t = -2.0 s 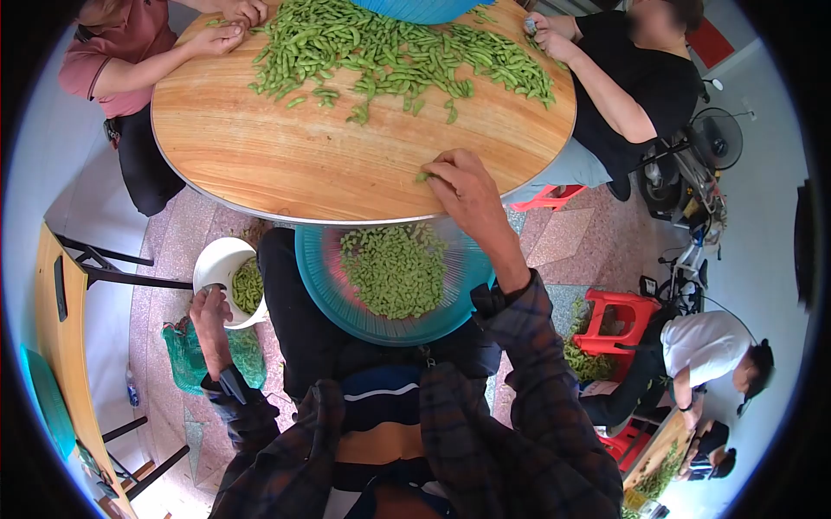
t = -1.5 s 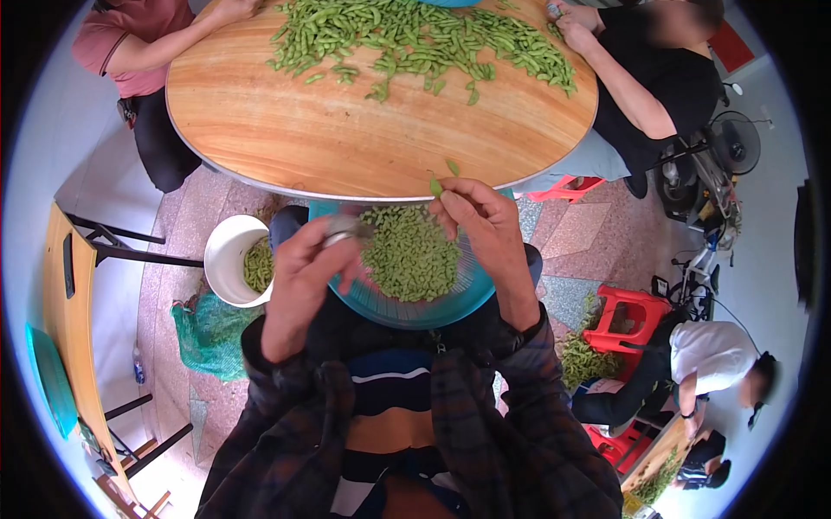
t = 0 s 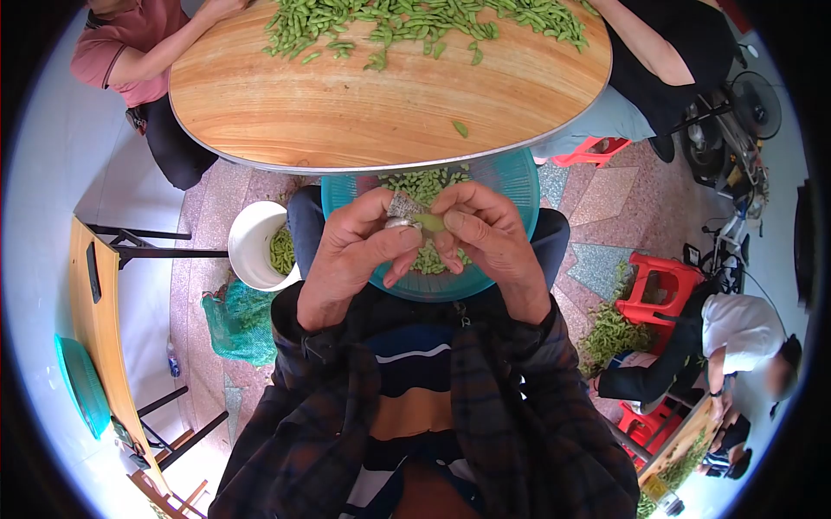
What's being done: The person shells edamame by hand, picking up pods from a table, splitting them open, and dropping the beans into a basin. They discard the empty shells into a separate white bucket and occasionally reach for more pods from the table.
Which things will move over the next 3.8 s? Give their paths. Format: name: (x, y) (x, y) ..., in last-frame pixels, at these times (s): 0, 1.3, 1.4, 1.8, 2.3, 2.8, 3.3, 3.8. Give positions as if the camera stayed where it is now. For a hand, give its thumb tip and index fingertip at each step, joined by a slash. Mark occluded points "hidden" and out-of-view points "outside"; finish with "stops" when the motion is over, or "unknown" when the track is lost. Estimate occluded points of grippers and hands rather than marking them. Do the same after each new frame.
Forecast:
green edamame pod: (430, 222) (425, 217) (426, 220) (419, 229) (415, 232) (410, 237) (307, 232) hidden
left hand: (413, 228)/(418, 224) (427, 238)/(419, 231) (423, 239)/(416, 231) (419, 254)/(414, 244) (409, 257)/(397, 248) (399, 256)/(386, 246) (300, 244)/(301, 247) (231, 261)/(238, 260)
right hand: (454, 217)/(432, 214) (451, 206)/(424, 209) (450, 204)/(426, 212) (435, 227)/(424, 222) (418, 235)/(413, 232) (420, 235)/(410, 234) (436, 232)/(435, 224) (456, 208)/(460, 203)

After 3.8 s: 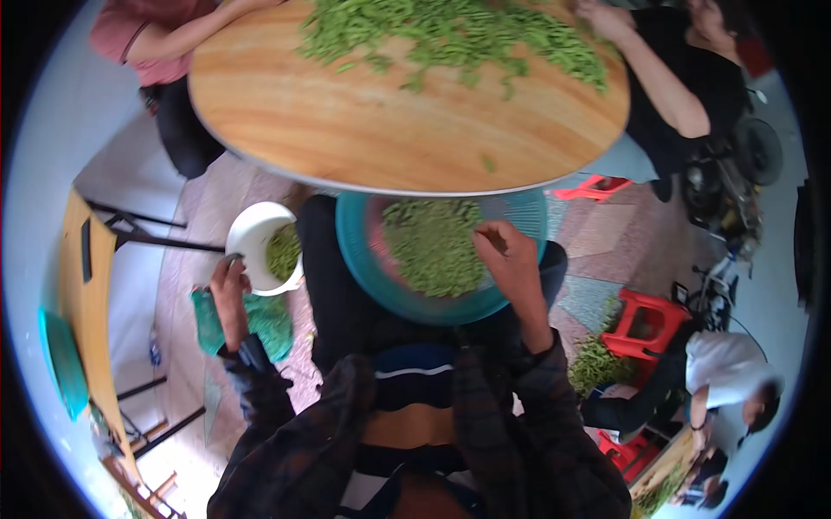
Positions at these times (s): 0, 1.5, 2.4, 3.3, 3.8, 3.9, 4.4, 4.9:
green edamame pod: (488, 162) hidden (438, 188) (436, 209) (431, 216) (432, 218) (443, 223) (450, 227)
left hand: (237, 263)/(245, 263) (355, 268)/(353, 268) (426, 208)/(436, 198) (433, 229)/(444, 216) (434, 231)/(440, 217) (433, 231)/(439, 217) (440, 238)/(442, 233) (445, 248)/(430, 247)
right hand: (476, 240)/(480, 235) (495, 82)/(489, 67) (454, 205)/(457, 186) (462, 234)/(461, 215) (459, 238)/(457, 220) (459, 238)/(456, 220) (462, 237)/(450, 217) (469, 231)/(449, 221)

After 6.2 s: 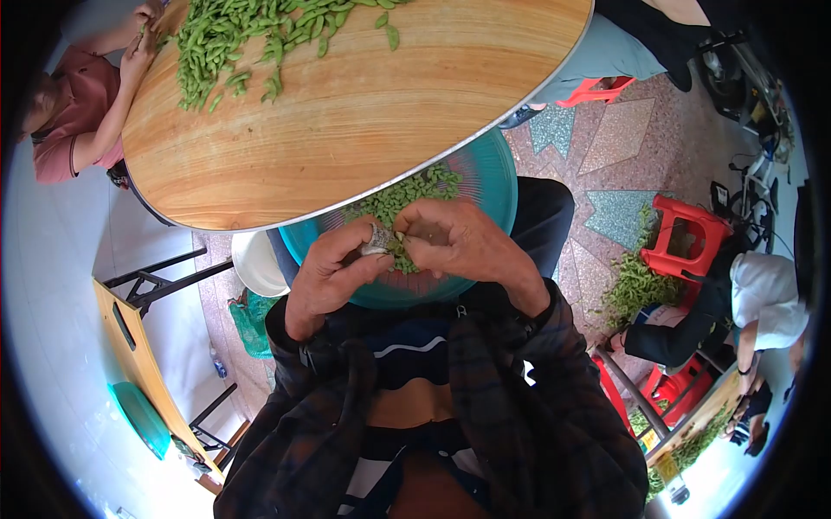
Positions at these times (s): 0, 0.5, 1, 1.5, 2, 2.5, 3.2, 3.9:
green edamame pod: (396, 241) (388, 223) (260, 255) hidden hidden hidden hidden hidden
green edamame pod: hidden hidden hidden hidden hidden hidden (303, 142) (292, 237)
left hand: (390, 264)/(383, 258) (373, 240)/(376, 227) (255, 269)/(256, 250) (219, 280)/(223, 277) (205, 283)/(205, 273) (201, 290)/(203, 281) (258, 235)/(262, 220) (294, 255)/(291, 253)
right hand: (412, 243)/(399, 232) (432, 198)/(420, 203) (421, 229)/(423, 216) (394, 241)/(398, 235) (343, 238)/(355, 231) (334, 18)/(323, 6) (306, 118)/(301, 116) (282, 223)/(288, 220)

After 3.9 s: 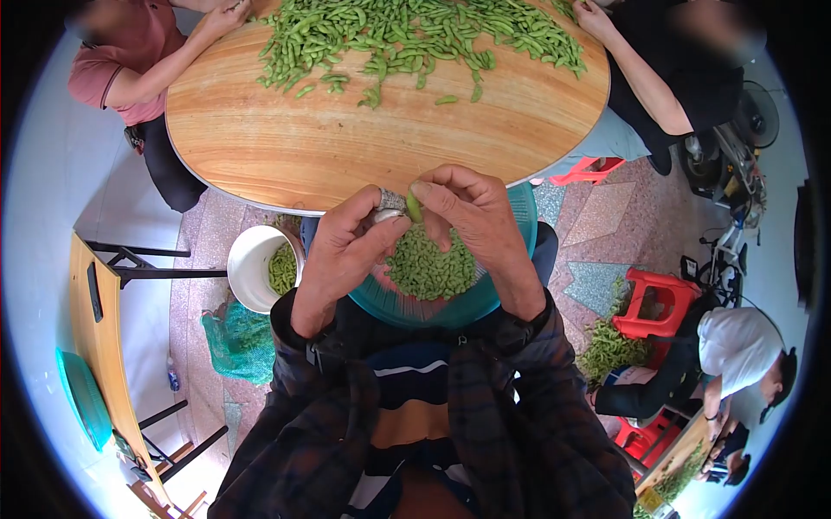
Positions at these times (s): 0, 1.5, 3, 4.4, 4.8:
green edamame pod: (413, 206) (393, 217) (398, 211) (393, 231) (393, 235)
left hand: (404, 225)/(399, 223) (391, 233)/(389, 233) (396, 227)/(390, 236) (391, 244)/(396, 237) (397, 250)/(395, 249)
right hand: (423, 187)/(412, 192) (402, 211)/(403, 218) (416, 221)/(398, 227) (409, 251)/(407, 229) (412, 247)/(402, 245)

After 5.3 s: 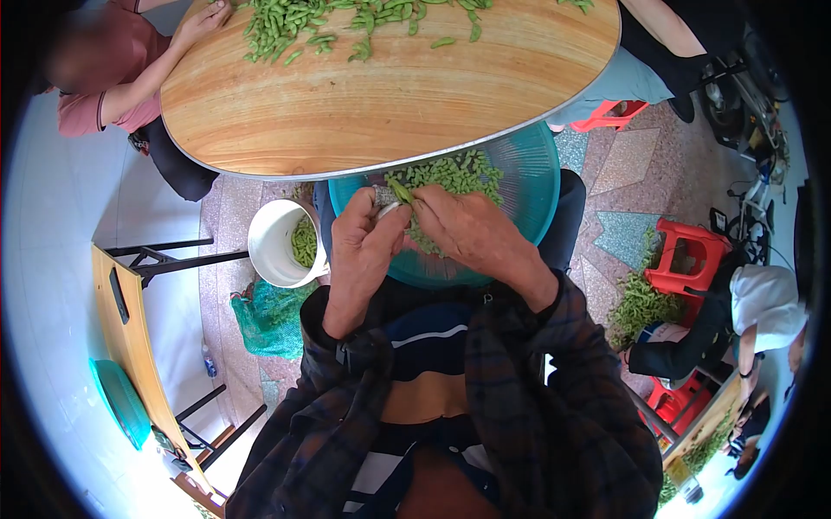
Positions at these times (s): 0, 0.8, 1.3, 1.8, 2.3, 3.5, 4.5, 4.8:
green edamame pod: (400, 191) (411, 197) (414, 207) (409, 197) (399, 202) hidden hidden hidden
green edamame pod: hidden hidden hidden hidden hidden hidden (373, 48) (349, 109)
left hand: (404, 208)/(397, 214) (409, 209)/(406, 216) (405, 218)/(404, 222) (407, 216)/(402, 219) (395, 215)/(396, 217) (247, 225)/(250, 219) (316, 145)/(324, 136) (348, 124)/(356, 119)
right hand: (425, 214)/(424, 201) (435, 200)/(427, 204) (424, 203)/(410, 204) (416, 200)/(406, 199) (420, 217)/(404, 203) (439, 13)/(433, 6) (382, 63)/(390, 47) (371, 115)/(365, 95)

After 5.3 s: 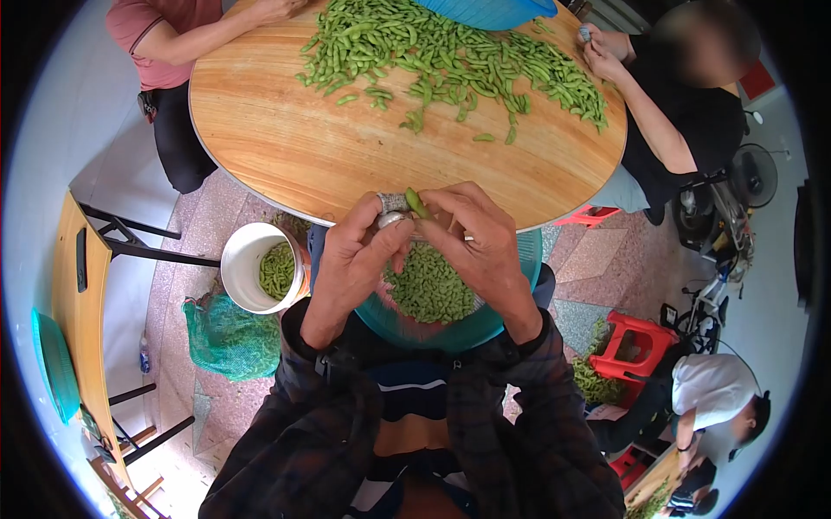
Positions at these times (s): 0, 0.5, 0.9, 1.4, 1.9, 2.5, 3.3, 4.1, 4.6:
green edamame pod: (415, 204) (410, 218) (407, 220) (407, 224) (408, 234) (413, 245) (441, 262) (444, 289) (436, 290)
left hand: (408, 222)/(412, 217) (403, 234)/(403, 236) (402, 236)/(397, 246) (402, 240)/(397, 248) (402, 252)/(388, 252) (412, 266)/(408, 268) (428, 264)/(432, 267) (432, 284)/(428, 294) (430, 280)/(425, 291)
right hand: (425, 225)/(428, 197) (423, 240)/(423, 211) (419, 245)/(419, 216) (419, 247)/(418, 220) (421, 254)/(419, 233) (425, 248)/(421, 255) (455, 256)/(437, 245) (454, 292)/(445, 277) (443, 295)/(437, 283)

